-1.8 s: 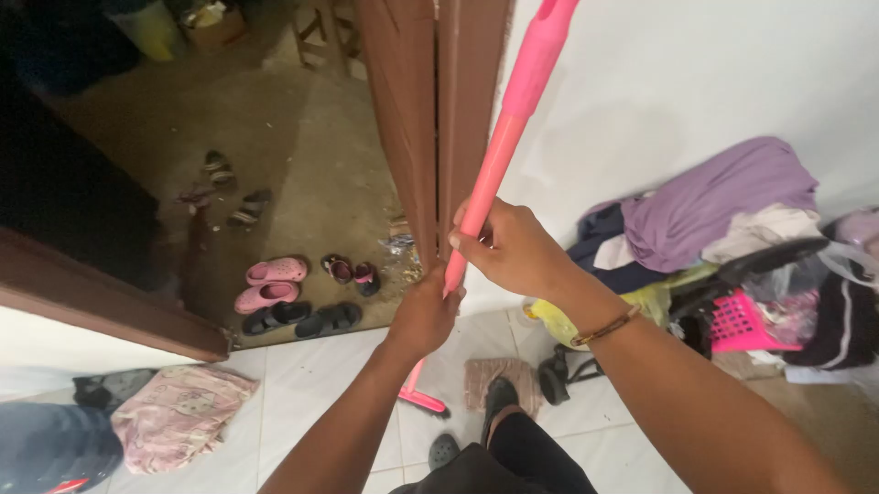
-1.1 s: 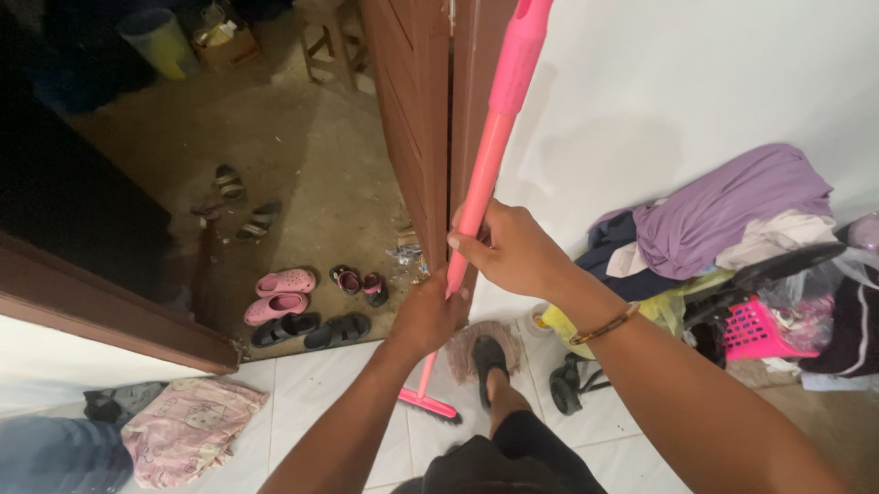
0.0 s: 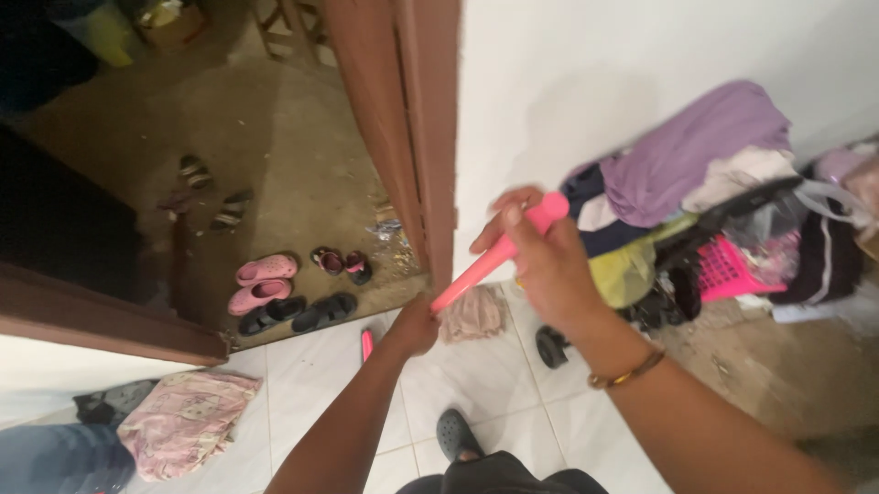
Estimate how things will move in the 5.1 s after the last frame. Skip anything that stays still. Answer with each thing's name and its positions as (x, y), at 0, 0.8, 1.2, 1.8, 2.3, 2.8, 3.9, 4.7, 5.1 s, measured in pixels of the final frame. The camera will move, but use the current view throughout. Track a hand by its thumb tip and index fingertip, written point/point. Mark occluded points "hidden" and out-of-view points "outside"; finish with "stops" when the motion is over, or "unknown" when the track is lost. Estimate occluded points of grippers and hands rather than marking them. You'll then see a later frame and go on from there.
pink broom: (437, 306) outside outside outside outside outside outside outside outside
left hand: (437, 315)/(434, 304) (629, 468)/(605, 452) outside/(733, 493) outside outside outside outside (843, 472)/(839, 469) outside
right hand: (509, 209)/(496, 213) outside outside outside outside outside outside outside unknown

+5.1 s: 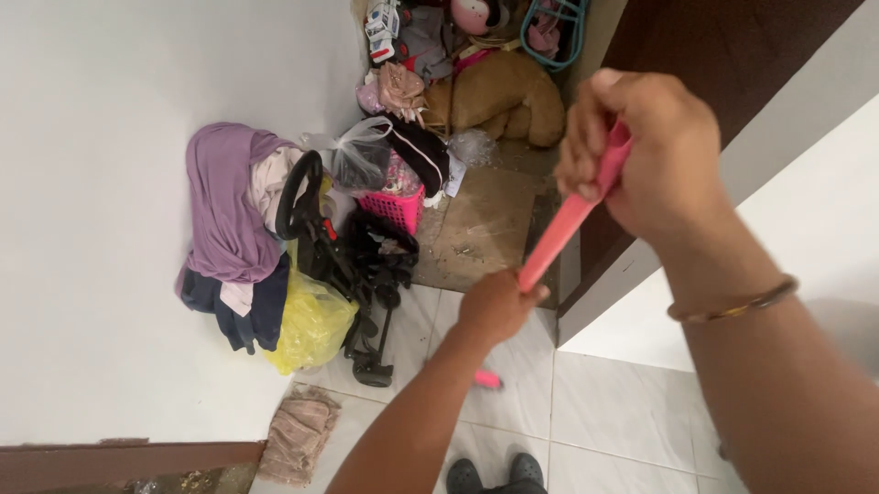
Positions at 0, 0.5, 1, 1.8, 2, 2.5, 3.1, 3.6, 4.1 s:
pink broom: (527, 280) (586, 299) (714, 245) (749, 224) (737, 257) (596, 226) (206, 369) (115, 417) (93, 423)
left hand: (546, 290)/(530, 289) (583, 312)/(570, 310) (678, 252)/(655, 261) (701, 243)/(674, 242) (697, 278)/(663, 273) (613, 232)/(579, 240) (224, 340)/(218, 362) (149, 393)/(152, 414) (118, 409)/(104, 425)
right hand: (609, 80)/(597, 147) (639, 205)/(643, 253) outside outside outside outside/(806, 48) (399, 237)/(397, 224) (322, 254)/(327, 245) (314, 255)/(322, 249)

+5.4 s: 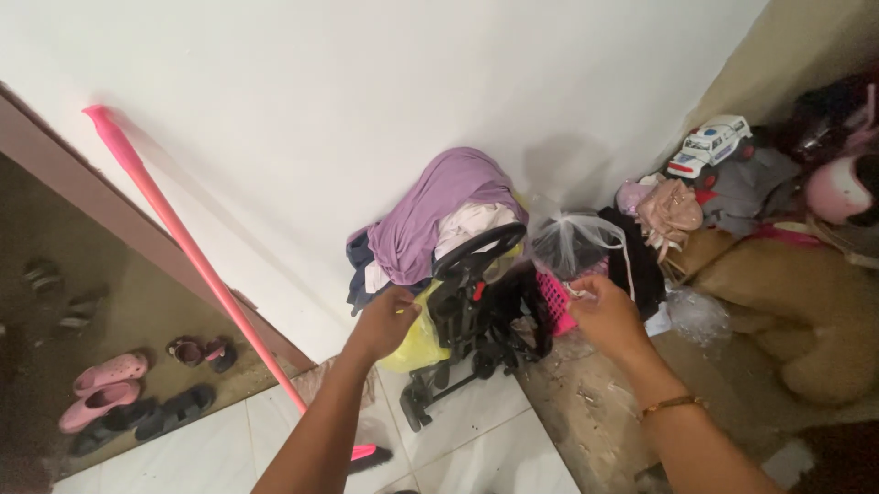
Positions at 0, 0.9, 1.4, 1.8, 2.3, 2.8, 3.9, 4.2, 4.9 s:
black folded stroller: (470, 322) (470, 322) (470, 322) (470, 322) (470, 322) (471, 309) (476, 301) (475, 297) (495, 278)
left hand: (416, 306)/(406, 298) (420, 272)/(412, 267) (438, 219)/(432, 216) (469, 195)/(460, 188) (476, 201)/(465, 194) (471, 235)/(457, 234) (466, 250)/(451, 244) (460, 251)/(443, 238) (514, 208)/(509, 205)
right hand: (570, 306)/(575, 290) (517, 265)/(523, 255) (526, 244)/(529, 236) (545, 220)/(546, 215) (536, 232)/(536, 226) (509, 221)/(505, 209) (505, 231)/(499, 214) (503, 229)/(497, 209) (561, 229)/(558, 217)

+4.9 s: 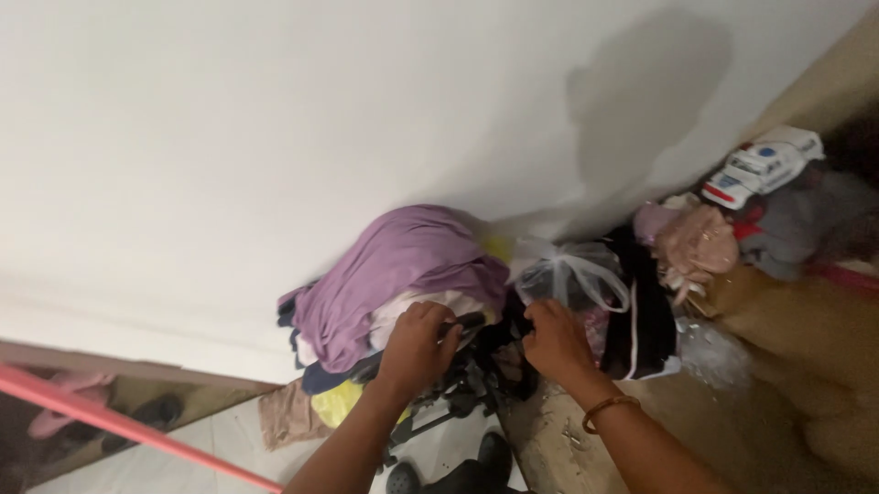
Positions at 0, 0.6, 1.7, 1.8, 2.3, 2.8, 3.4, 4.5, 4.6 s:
pink broom: (137, 431) (137, 431) (137, 431) (137, 431) (137, 431) (137, 431) (22, 397) outside outside
black folded stroller: (446, 377) (459, 384) (431, 395) (434, 403) stops
left hand: (457, 330)/(451, 323) (528, 321)/(524, 306) (307, 488)/(294, 471) outside outside outside outside outside outside
right hand: (531, 335)/(530, 315) (596, 311)/(598, 298) (355, 392)/(349, 369) (324, 426)/(318, 402) outside (72, 446)/(111, 396) outside outside outside

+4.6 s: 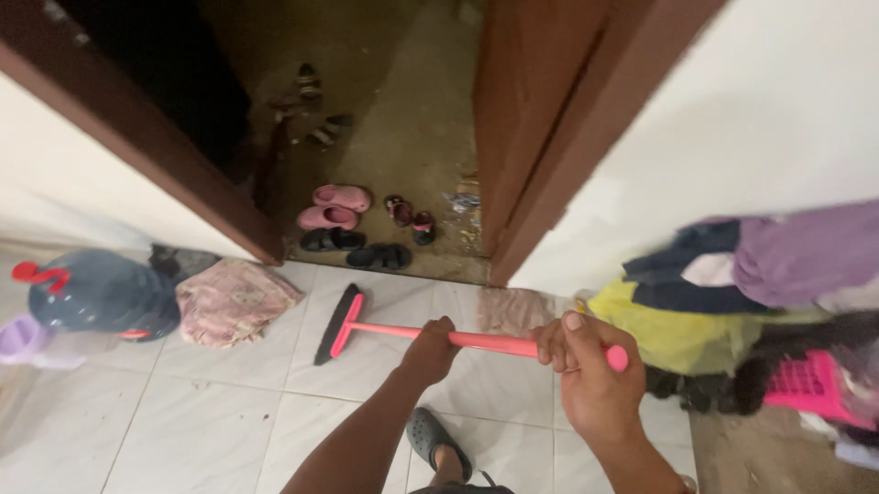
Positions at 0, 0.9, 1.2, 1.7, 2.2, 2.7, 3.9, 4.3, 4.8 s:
pink broom: (456, 339) outside outside outside outside outside outside outside outside
left hand: (458, 341)/(450, 335) (552, 477)/(545, 461) outside/(576, 492) outside outside outside outside outside outside
right hand: (575, 318)/(577, 366) outside outside outside outside outside unknown

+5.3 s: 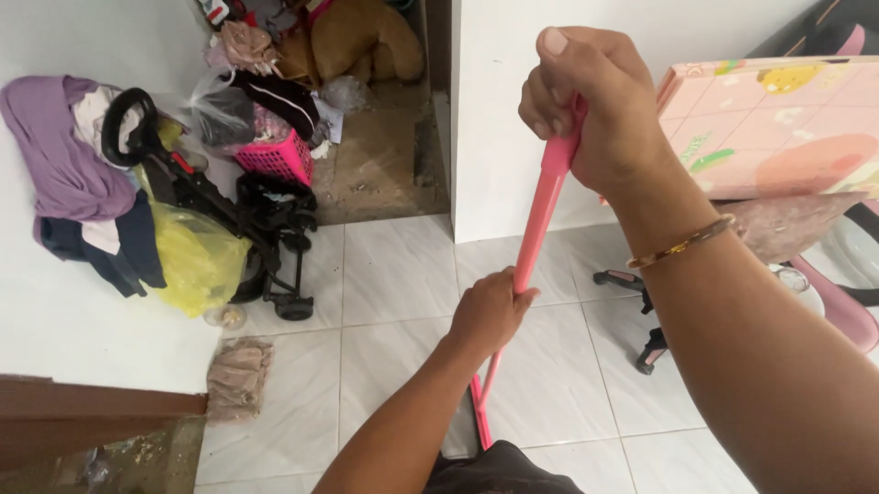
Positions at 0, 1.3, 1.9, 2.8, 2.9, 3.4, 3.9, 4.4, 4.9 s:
pink broom: (522, 280) (381, 104) (360, 82) (350, 73) (353, 72) (332, 17) (365, 62) (358, 36) (383, 59)
left hand: (537, 292)/(518, 291) (415, 144)/(409, 148) (397, 124)/(392, 126) (387, 114)/(381, 113) (389, 114)/(382, 114) (371, 51)/(368, 51) (401, 109)/(396, 115) (396, 76)/(391, 85) (416, 103)/(411, 104)
right hand: (559, 35)/(582, 105) outside/(343, 5) outside outside outside outside outside outside outside

